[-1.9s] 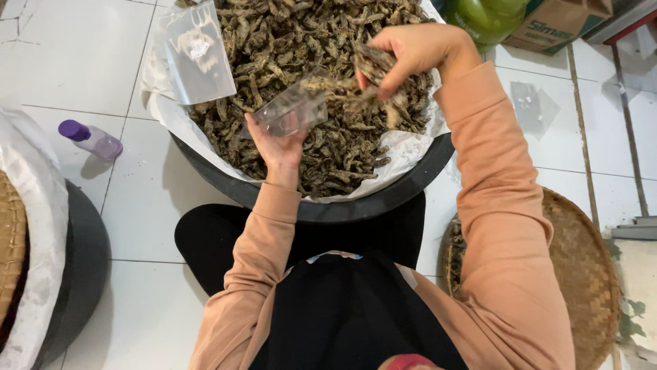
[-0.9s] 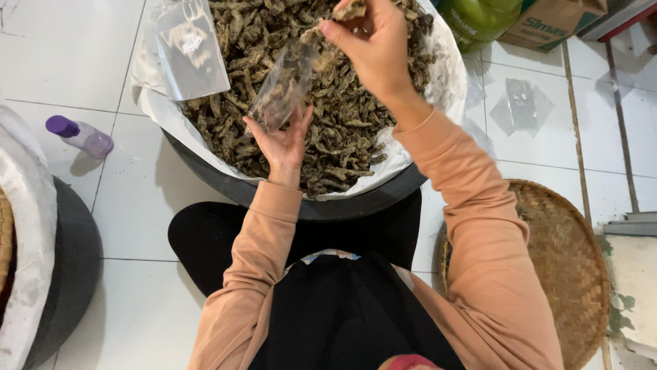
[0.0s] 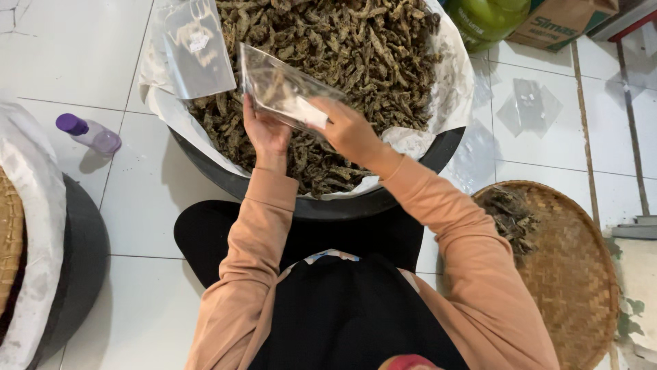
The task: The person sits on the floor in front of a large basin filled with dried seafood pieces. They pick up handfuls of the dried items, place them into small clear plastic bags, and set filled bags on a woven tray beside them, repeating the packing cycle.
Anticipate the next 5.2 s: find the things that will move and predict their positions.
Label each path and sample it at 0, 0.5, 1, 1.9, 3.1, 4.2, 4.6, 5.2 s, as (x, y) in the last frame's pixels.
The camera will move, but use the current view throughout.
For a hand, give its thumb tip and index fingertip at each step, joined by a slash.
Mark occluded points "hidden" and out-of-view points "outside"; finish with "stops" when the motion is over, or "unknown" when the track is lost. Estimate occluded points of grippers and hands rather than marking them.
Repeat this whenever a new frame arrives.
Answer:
small clear plastic bag: (287, 90) (252, 130) (258, 116) (288, 115) (304, 156) (279, 133) (309, 125) (300, 129)
few dried seafood pieces: hidden hidden (289, 72) (347, 124) hidden hidden hidden hidden
left hand: (246, 100)/(262, 84) (214, 134)/(230, 118) (221, 130)/(236, 113) (254, 137)/(265, 119) (269, 165)/(285, 144) (249, 139)/(264, 122) (282, 128)/(297, 115) (276, 137)/(290, 121)
right hand: (308, 130)/(304, 111) (277, 70)/(275, 25) (291, 78)/(280, 59) (347, 132)/(359, 114) (383, 274)/(383, 267) (341, 141)/(336, 133) (351, 149)/(351, 143) (349, 141)/(331, 131)

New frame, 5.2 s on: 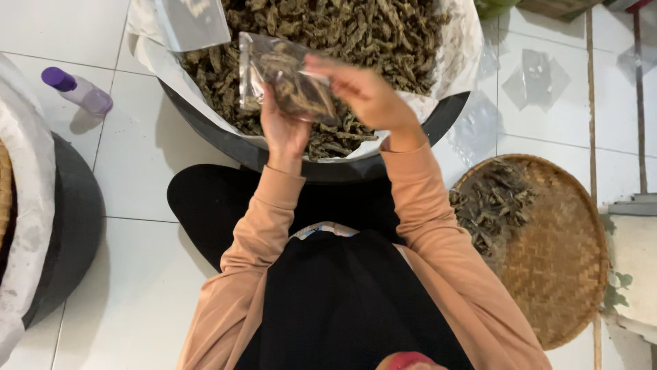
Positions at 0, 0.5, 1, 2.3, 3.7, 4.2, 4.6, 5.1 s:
small clear plastic bag: (287, 79) (278, 75) (295, 77) (408, 76) (515, 159) (515, 159) (515, 159) hidden
small clear plastic bag: (193, 15) (193, 15) (193, 15) (193, 15) outside outside outside outside
left hand: (262, 87)/(278, 71) (249, 87)/(263, 74) (276, 86)/(294, 73) (403, 91)/(418, 93) (209, 24)/(213, 14) outside outside outside
right hand: (337, 88)/(317, 76) (373, 121)/(371, 110) (343, 85)/(330, 73) (411, 137)/(425, 115) (511, 105)/(523, 97) (313, 6)/outside outside outside

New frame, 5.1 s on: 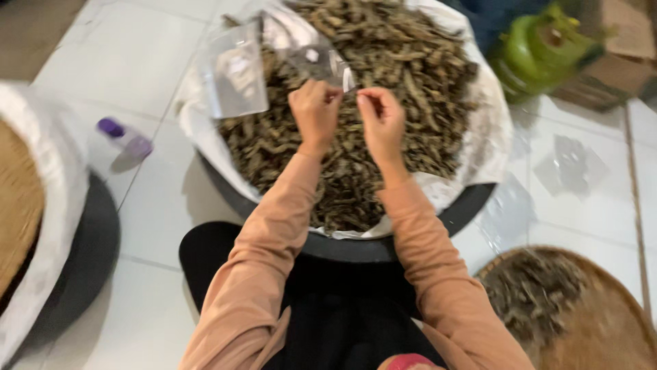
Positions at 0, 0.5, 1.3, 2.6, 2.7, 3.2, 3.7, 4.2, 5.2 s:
small clear plastic bag: (313, 60) (295, 60) (298, 127) (295, 122) (293, 115) (300, 117) (295, 113) (298, 126) (282, 100)
handful of dried seafood: hidden hidden hidden (402, 103) (404, 101) (411, 102) (384, 116) (359, 116) (373, 78)
left hand: (343, 94)/(336, 97) (335, 95)/(332, 91) (320, 114)/(297, 97) (258, 98)/(279, 97) (255, 99)/(277, 98) (258, 106)/(277, 108) (251, 111)/(290, 106) (260, 114)/(279, 112) (234, 114)/(282, 88)
right hand: (361, 97)/(358, 91) (353, 95)/(351, 79) (322, 141)/(321, 110) (384, 108)/(411, 86) (387, 109)/(412, 88) (400, 111)/(416, 85) (396, 137)/(397, 104) (363, 130)/(355, 97) (370, 48)/(382, 39)

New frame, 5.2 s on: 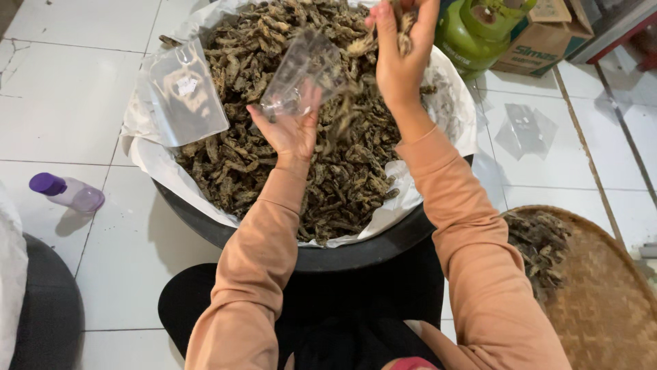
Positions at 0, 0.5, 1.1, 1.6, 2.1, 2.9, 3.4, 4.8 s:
small clear plastic bag: (303, 75) (296, 77) (290, 81) (298, 78) (299, 79) (299, 80) (295, 81) (297, 107)
handful of dried seafood: (388, 33) (318, 55) hidden hidden hidden hidden hidden hidden
handful of dried seafood: hidden hidden (345, 107) (379, 25) (344, 37) (338, 46) (336, 46) (336, 92)
left hand: (246, 107)/(283, 79) (240, 113)/(280, 83) (230, 112)/(268, 82) (236, 115)/(265, 93) (241, 116)/(281, 87) (242, 117)/(280, 91) (241, 119)/(282, 93) (248, 108)/(267, 86)
right hand: (384, 7)/outside (326, 55)/(323, 45) (350, 127)/(333, 92) (366, 44)/(374, 9) (343, 60)/(342, 17) (340, 69)/(335, 33) (353, 62)/(343, 27) (341, 100)/(348, 100)

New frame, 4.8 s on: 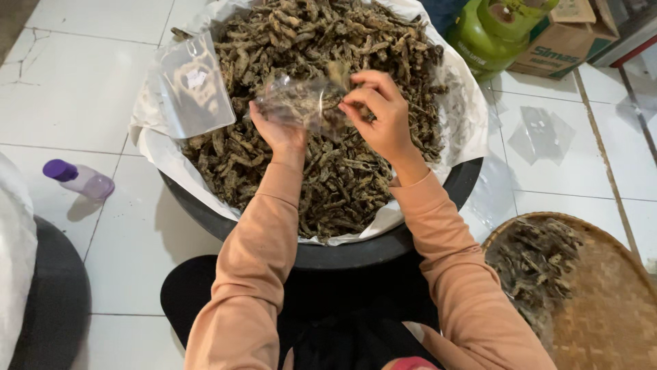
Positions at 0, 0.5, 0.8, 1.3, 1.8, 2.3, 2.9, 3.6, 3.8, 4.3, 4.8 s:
small clear plastic bag: (301, 104) (305, 90) (286, 77) (298, 70) (314, 98) (315, 92) (311, 90) (293, 85) (293, 87) (318, 92) (303, 94)
left hand: (252, 104)/(273, 81) (266, 96)/(276, 91) (261, 78)/(280, 69) (258, 79)/(282, 57) (277, 91)/(289, 82) (271, 88)/(279, 83) (271, 77)/(284, 73) (253, 97)/(268, 83) (260, 88)/(271, 81) (295, 87)/(301, 83) (294, 90)/(307, 84)
right hand: (346, 99)/(352, 99) (342, 120)/(338, 110) (327, 127)/(314, 99) (352, 104)/(337, 87) (337, 123)/(331, 108) (358, 103)/(359, 95) (348, 110)/(331, 98) (340, 120)/(340, 100) (340, 113)/(340, 94) (371, 99)/(367, 90) (347, 115)/(335, 116)

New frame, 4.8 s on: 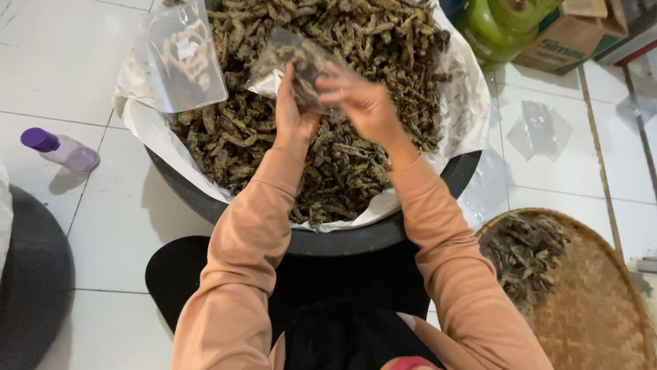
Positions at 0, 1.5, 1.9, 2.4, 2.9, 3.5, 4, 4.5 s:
small clear plastic bag: (296, 70) (485, 115) (599, 259) (561, 259) (544, 261) stops
small clear plastic bag: (186, 57) (186, 57) (186, 57) (188, 60) (183, 62) (284, 38) (298, 28) (302, 76)
left hand: (287, 66)/(302, 61) (342, 125)/(337, 83) (216, 142)/(215, 97) (189, 117)/(195, 86) (202, 89)/(197, 89) (291, 54)/(279, 58) (334, 86)/(333, 51) (311, 76)/(291, 44)
right hand: (342, 96)/(329, 96) (459, 152)/(500, 126) (602, 256)/(630, 262) (573, 261)/(582, 273) (490, 142)/(502, 126) (319, 112)/(309, 85) (342, 92)/(346, 54) (310, 115)/(300, 78)

